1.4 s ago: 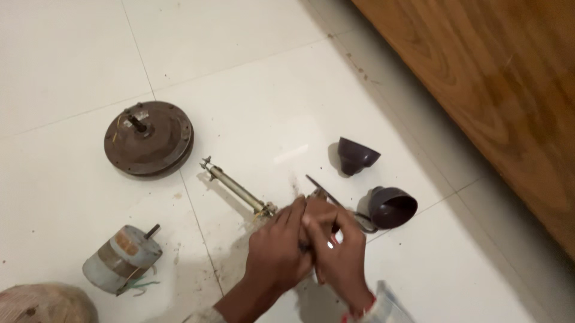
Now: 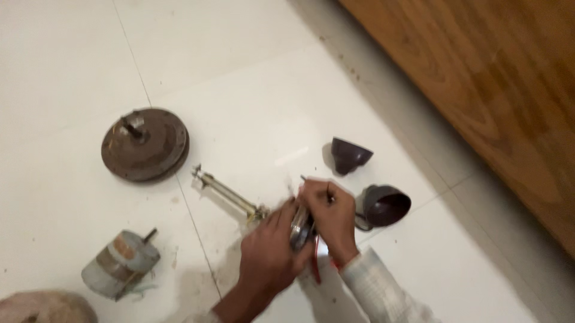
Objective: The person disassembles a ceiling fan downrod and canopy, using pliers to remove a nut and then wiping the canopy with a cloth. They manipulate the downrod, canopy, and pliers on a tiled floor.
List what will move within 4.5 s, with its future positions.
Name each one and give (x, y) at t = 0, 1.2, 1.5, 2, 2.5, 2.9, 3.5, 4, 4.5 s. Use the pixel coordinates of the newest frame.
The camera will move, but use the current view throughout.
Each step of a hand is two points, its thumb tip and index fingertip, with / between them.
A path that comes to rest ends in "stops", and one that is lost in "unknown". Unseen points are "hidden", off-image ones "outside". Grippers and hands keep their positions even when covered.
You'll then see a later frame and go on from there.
brown fan motor housing with attached metal downrod: (299, 228) (299, 231) (298, 233) (296, 256) (299, 237) (284, 237) (276, 252) (285, 233) (288, 224)
small reddish-brown piece of sandpaper: (305, 190) (311, 191) (309, 192) (312, 217) (318, 195) (298, 200) (296, 216) (305, 213) (305, 205)
left hand: (310, 241)/(293, 198) (306, 252)/(289, 209) (305, 255)/(288, 209) (304, 277)/(296, 219) (298, 265)/(289, 219) (293, 248)/(279, 203) (287, 270)/(276, 216) (293, 258)/(276, 208) (295, 248)/(278, 207)
right hand: (302, 195)/(306, 202) (311, 197)/(307, 201) (307, 200)/(306, 201) (310, 210)/(317, 215) (314, 202)/(313, 206) (300, 203)/(303, 208) (297, 208)/(300, 216) (307, 219)/(306, 230) (302, 211)/(305, 223)

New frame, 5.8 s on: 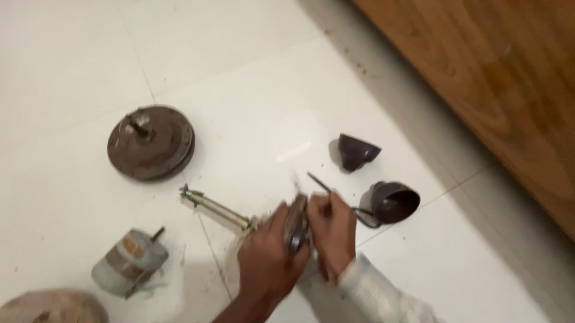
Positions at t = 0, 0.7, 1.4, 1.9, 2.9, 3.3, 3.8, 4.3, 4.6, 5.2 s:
brown fan motor housing with attached metal downrod: (295, 225) (296, 227) (297, 218) (294, 224) (287, 246) (295, 246) (295, 244) (291, 251) (289, 247) (290, 239)
small reddish-brown piece of sandpaper: (313, 203) (313, 218) (312, 195) (311, 217) (324, 218) (313, 234) (311, 230) (308, 233) (308, 227) (307, 219)
left hand: (304, 244)/(283, 204) (304, 241)/(294, 197) (305, 239)/(287, 203) (304, 231)/(290, 195) (299, 267)/(280, 219) (304, 274)/(288, 223) (306, 271)/(286, 219) (305, 276)/(288, 222) (302, 274)/(280, 221) (299, 267)/(279, 221)
right hand: (306, 205)/(312, 217) (309, 210)/(316, 224) (306, 202)/(314, 215) (304, 211)/(312, 223) (323, 207)/(325, 217) (313, 232)/(310, 239) (309, 227)/(310, 238) (305, 226)/(309, 233) stops

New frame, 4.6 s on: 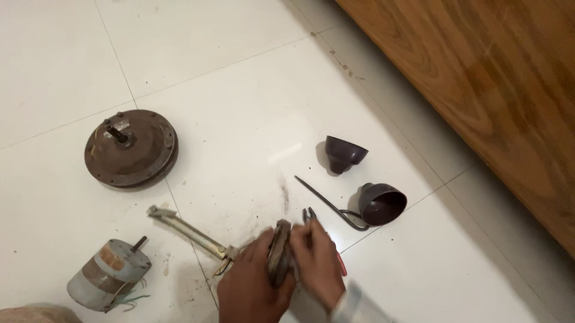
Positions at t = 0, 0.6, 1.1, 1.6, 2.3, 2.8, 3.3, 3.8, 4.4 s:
small reddish-brown piece of sandpaper: (297, 231) (296, 223) (290, 236) (301, 214) (301, 221) (293, 223) (298, 230) (301, 218) (303, 223)
left hand: (292, 280)/(269, 225) (289, 272)/(268, 226) (285, 272)/(270, 223) (293, 279)/(277, 233) (295, 284)/(281, 229) (298, 270)/(279, 226) (295, 272)/(276, 222) (291, 266)/(277, 235) (292, 277)/(279, 232)
right hand: (294, 229)/(299, 238) (291, 227)/(295, 236) (291, 227)/(296, 235) (294, 229)/(299, 236) (295, 222)/(302, 231) (285, 227)/(291, 236) (293, 226)/(295, 231) (301, 228)/(301, 237) (306, 225)/(304, 234)

